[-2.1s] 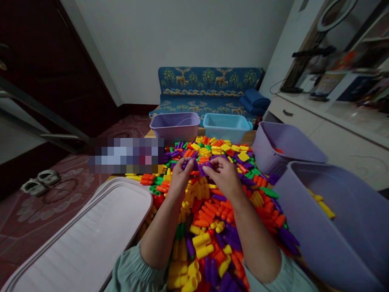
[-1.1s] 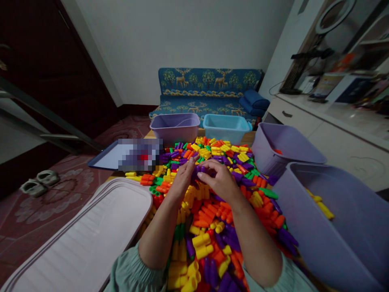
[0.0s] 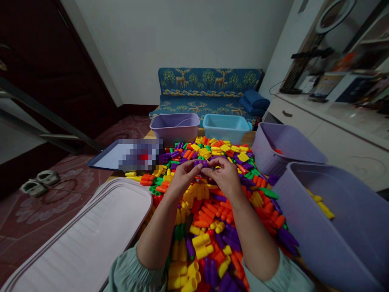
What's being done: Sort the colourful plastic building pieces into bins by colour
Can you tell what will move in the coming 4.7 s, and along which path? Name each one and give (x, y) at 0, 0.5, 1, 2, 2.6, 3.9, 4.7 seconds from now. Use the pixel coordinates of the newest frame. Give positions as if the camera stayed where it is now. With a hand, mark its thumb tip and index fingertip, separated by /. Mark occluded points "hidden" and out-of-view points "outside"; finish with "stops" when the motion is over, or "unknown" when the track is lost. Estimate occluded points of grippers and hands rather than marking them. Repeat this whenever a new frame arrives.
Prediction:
bunch of purple building pieces: (201, 165) (201, 165) (201, 165) (202, 167) (197, 169) (175, 120) hidden
left hand: (205, 164)/(207, 163) (205, 167)/(207, 164) (205, 165)/(205, 164) (198, 161)/(199, 166) (204, 169)/(203, 167) (171, 106)/(170, 112) (174, 104)/(174, 109)
right hand: (200, 168)/(208, 166) (200, 169)/(208, 164) (202, 169)/(204, 161) (205, 167)/(207, 161) (206, 163)/(207, 165) (212, 163)/(212, 163) (212, 164)/(212, 163)

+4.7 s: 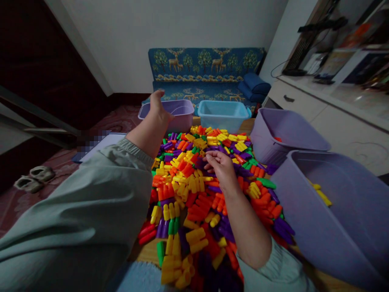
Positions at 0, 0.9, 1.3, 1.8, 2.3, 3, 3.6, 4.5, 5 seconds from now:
bunch of yellow building pieces: hidden (188, 178) (199, 169) (199, 163) (201, 172) (203, 167) (200, 161) (204, 160) (264, 146)
left hand: (162, 88)/(163, 95) (186, 191)/(192, 167) (193, 177)/(198, 164) (198, 170)/(199, 156) (199, 170)/(203, 158) (202, 171)/(202, 157) (198, 163)/(194, 156) (197, 161)/(197, 154) (192, 161)/(193, 158)
right hand: (207, 155)/(207, 154) (197, 185)/(193, 167) (196, 171)/(197, 165) (194, 165)/(195, 159) (194, 168)/(191, 159) (201, 154)/(201, 157) (207, 151)/(207, 148) (198, 157)/(202, 154) (271, 145)/(273, 141)

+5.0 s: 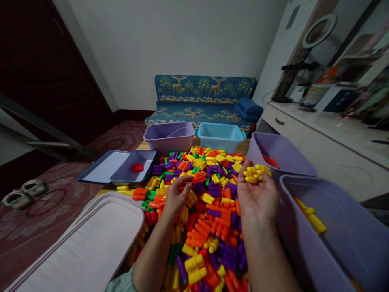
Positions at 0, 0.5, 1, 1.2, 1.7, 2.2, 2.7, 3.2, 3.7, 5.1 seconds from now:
bunch of yellow building pieces: (257, 173) (315, 183) hidden hidden hidden hidden hidden hidden hidden hidden
bunch of orange building pieces: hidden hidden (199, 177) (194, 180) (193, 185) (200, 182) (198, 180) (199, 181) (199, 183) (193, 187)
left hand: (192, 183)/(193, 179) (192, 183)/(194, 180) (190, 185)/(191, 180) (189, 191)/(189, 174) (188, 192)/(195, 178) (193, 181)/(189, 175) (190, 179)/(188, 172) (187, 175)/(195, 175) (196, 183)/(197, 177) (172, 170)/(191, 165)
right hand: (262, 172)/(264, 169) (343, 207)/(337, 185) (220, 170)/(217, 169) (201, 190)/(199, 169) (198, 192)/(193, 176) (205, 181)/(204, 178) (199, 185)/(200, 179) (199, 181)/(198, 174) (200, 181)/(201, 176) (196, 188)/(191, 178)

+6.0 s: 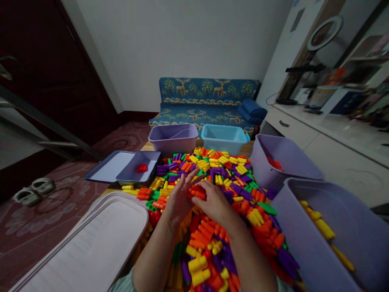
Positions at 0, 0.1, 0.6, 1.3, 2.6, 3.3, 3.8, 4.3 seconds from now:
bunch of orange building pieces: (198, 192) (199, 192) (235, 164) (277, 153) hidden hidden hidden hidden
purple building piece: hidden hidden hidden hidden hidden (207, 186) (186, 180) hidden
bunch of orange building pieces: hidden hidden hidden hidden (215, 213) (216, 186) (218, 189) (218, 189)
left hand: (185, 172)/(200, 169) (189, 173)/(201, 170) (209, 169)/(210, 165) (268, 170)/(280, 167) (206, 244)/(210, 221) (206, 188)/(205, 179) (195, 184)/(193, 179) (198, 195)/(200, 190)
right hand: (194, 197)/(192, 187) (196, 197)/(193, 188) (233, 156)/(233, 158) (281, 141)/(276, 143) (224, 219)/(211, 201) (211, 189)/(207, 189) (218, 186)/(218, 188) (217, 186)/(218, 185)

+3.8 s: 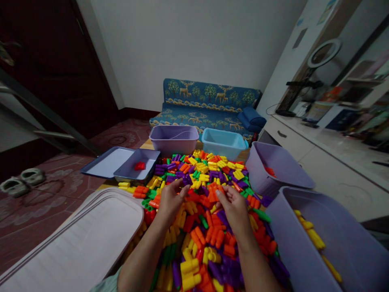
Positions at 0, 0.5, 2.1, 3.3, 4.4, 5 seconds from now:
bunch of orange building pieces: (216, 193) (215, 193) (206, 194) (272, 169) hidden hidden
bunch of orange building pieces: hidden hidden hidden hidden (211, 194) (201, 190)
left hand: (193, 186)/(191, 182) (195, 198)/(197, 192) (205, 196)/(205, 187) (261, 183)/(271, 173) (205, 206)/(207, 198) (196, 182)/(202, 189)
right hand: (216, 190)/(216, 192) (215, 190)/(216, 189) (202, 199)/(207, 194) (271, 152)/(276, 151) (215, 195)/(209, 187) (203, 189)/(203, 187)

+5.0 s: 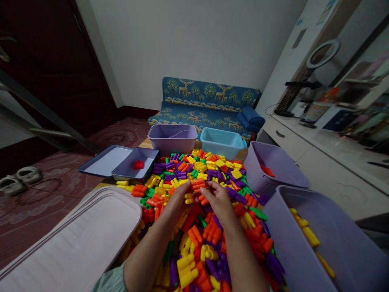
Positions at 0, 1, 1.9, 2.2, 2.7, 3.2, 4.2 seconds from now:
bunch of orange building pieces: (199, 189) (202, 193) (272, 155) hidden hidden hidden hidden
left hand: (194, 181)/(200, 188) (199, 188)/(200, 186) (252, 182)/(265, 172) (245, 190)/(254, 176) (193, 204)/(194, 190) (192, 201)/(192, 197) (191, 202)/(198, 192)
right hand: (201, 188)/(201, 185) (200, 198)/(199, 186) (269, 152)/(275, 151) (257, 155)/(259, 152) (205, 210)/(203, 194) (202, 206)/(200, 194) (201, 204)/(198, 195)

